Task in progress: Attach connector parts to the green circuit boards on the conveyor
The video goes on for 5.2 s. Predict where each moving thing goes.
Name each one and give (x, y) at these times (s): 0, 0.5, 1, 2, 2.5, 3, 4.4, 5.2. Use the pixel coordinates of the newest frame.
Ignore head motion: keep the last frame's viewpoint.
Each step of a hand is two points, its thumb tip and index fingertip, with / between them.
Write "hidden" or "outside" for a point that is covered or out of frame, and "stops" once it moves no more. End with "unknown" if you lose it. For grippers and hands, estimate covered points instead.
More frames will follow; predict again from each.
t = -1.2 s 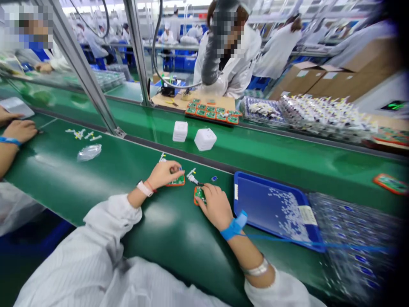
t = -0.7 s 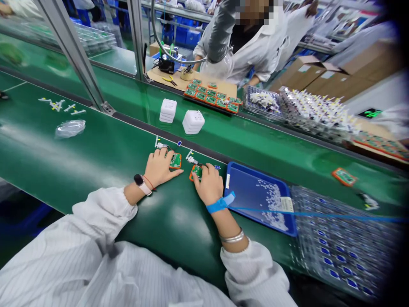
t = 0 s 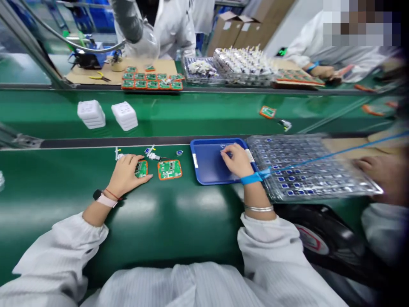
green circuit board in orange housing: (170, 169) (170, 168) (170, 167) (163, 179) (162, 179) (163, 179) (162, 178) (158, 179)
left hand: (151, 175)/(144, 158) (170, 175)/(166, 162) (173, 178)/(170, 161) (168, 172)/(168, 175) (166, 172)/(166, 175) (165, 171)/(165, 175) (167, 166)/(168, 170) (168, 179)/(165, 172)
right hand: (223, 153)/(223, 153) (224, 150)/(223, 152) (200, 155)/(198, 159) (171, 173)/(172, 177) (170, 173)/(170, 176) (169, 172)/(169, 177) (194, 156)/(194, 160) (174, 168)/(174, 173)

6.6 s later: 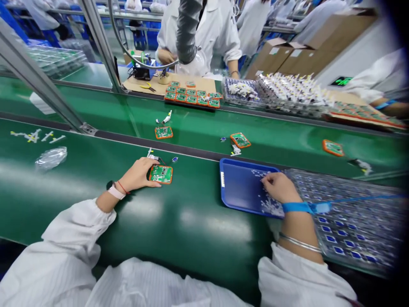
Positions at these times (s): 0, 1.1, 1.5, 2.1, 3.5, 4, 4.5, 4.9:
green circuit board in orange housing: (161, 174) (183, 195) (185, 193) (184, 193) (189, 196) (185, 194) (186, 189) (188, 122)
left hand: (160, 188)/(159, 166) (186, 185)/(185, 189) (186, 188)/(185, 185) (186, 190)/(184, 185) (188, 187)/(187, 189) (186, 184)/(186, 187) (186, 202)/(192, 179) (193, 129)/(188, 115)
right hand: (263, 181)/(263, 185) (190, 186)/(190, 191) (212, 176)/(210, 179) (261, 176)/(260, 180) (190, 187)/(189, 190) (191, 186)/(191, 190) (216, 170)/(215, 169) (262, 172)/(261, 176)

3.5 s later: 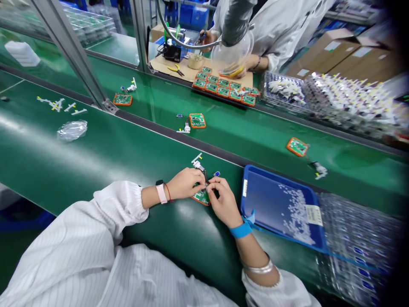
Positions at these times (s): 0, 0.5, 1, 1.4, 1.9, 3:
green circuit board in orange housing: (203, 195) (198, 192) (199, 188) (215, 115) (119, 94) (119, 94)
green circuit board in orange housing: (197, 120) (197, 120) (197, 120) (197, 120) (165, 103) (224, 132)
left hand: (205, 187)/(203, 189) (204, 183)/(203, 186) (201, 203)/(212, 180) (222, 124)/(220, 106) (158, 106)/(147, 104) (200, 123)/(192, 121)
right hand: (208, 188)/(206, 191) (209, 187)/(208, 191) (246, 177)/(244, 175) (292, 188)/(290, 192) (285, 185)/(282, 189) (274, 175)/(270, 178)

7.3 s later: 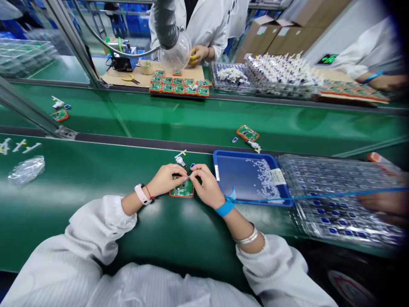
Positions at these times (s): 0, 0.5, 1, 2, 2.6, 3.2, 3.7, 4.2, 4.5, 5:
green circuit board in orange housing: (182, 188) (183, 188) (182, 190) (173, 105) (100, 120) stops
green circuit board in orange housing: (248, 133) (248, 133) (248, 133) (248, 133) (248, 133) (193, 121) (191, 135) (185, 191) stops
left hand: (188, 178)/(190, 180) (184, 180)/(185, 183) (183, 181)/(184, 185) (166, 119)/(156, 102) (203, 144)/(198, 141) (168, 124)/(163, 125) (168, 137)/(165, 138) (188, 186)/(189, 186) stops
right hand: (191, 177)/(190, 181) (189, 180)/(189, 185) (189, 182)/(188, 186) (260, 161)/(256, 165) (260, 164)/(257, 167) (258, 165)/(256, 170) (221, 164)/(220, 168) (193, 185)/(193, 189) stops

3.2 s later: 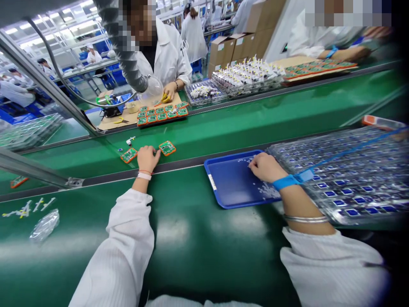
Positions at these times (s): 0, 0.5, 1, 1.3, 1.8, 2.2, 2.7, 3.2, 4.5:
green circuit board in orange housing: (167, 148) (162, 163) (161, 213) (163, 212) (164, 213) (170, 212) (178, 209) (176, 209) (176, 215)
left hand: (157, 151)/(154, 152) (159, 162)/(157, 165) (185, 205)/(187, 204) (186, 205)/(187, 207) (185, 203)/(187, 207) (189, 209)/(186, 200) (196, 225)/(192, 199) (197, 226)/(192, 200) (188, 205)/(186, 200)
right hand: (251, 165)/(251, 170) (206, 177)/(208, 180) (190, 202)/(191, 206) (190, 204)/(190, 209) (191, 204)/(192, 208) (208, 193)/(208, 198) (256, 185)/(257, 187) (256, 185)/(258, 189) (193, 202)/(194, 207)

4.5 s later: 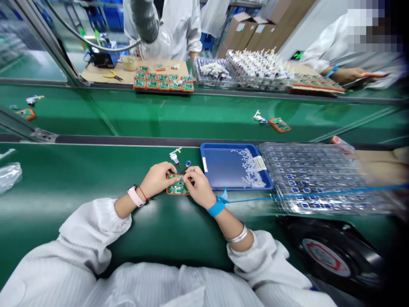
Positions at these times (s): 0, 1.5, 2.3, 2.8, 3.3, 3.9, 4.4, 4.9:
green circuit board in orange housing: (178, 185) (165, 118) (145, 118) stops
green circuit board in orange housing: (279, 125) (279, 125) (279, 125) (279, 125) (279, 125) (279, 125) (279, 125) (240, 108)
left hand: (179, 180)/(178, 176) (149, 119)/(141, 133) (159, 131)/(155, 142) (161, 131)/(156, 141) (160, 132)/(156, 141) (166, 125)/(163, 134) (206, 125)/(198, 130) (186, 117)/(182, 118)
right hand: (185, 178)/(184, 183) (253, 158)/(248, 157) (249, 148)/(243, 146) (232, 150)/(227, 151) (232, 151)/(225, 151) (233, 151)/(229, 152) (232, 150)/(227, 152) (236, 151)/(232, 153)

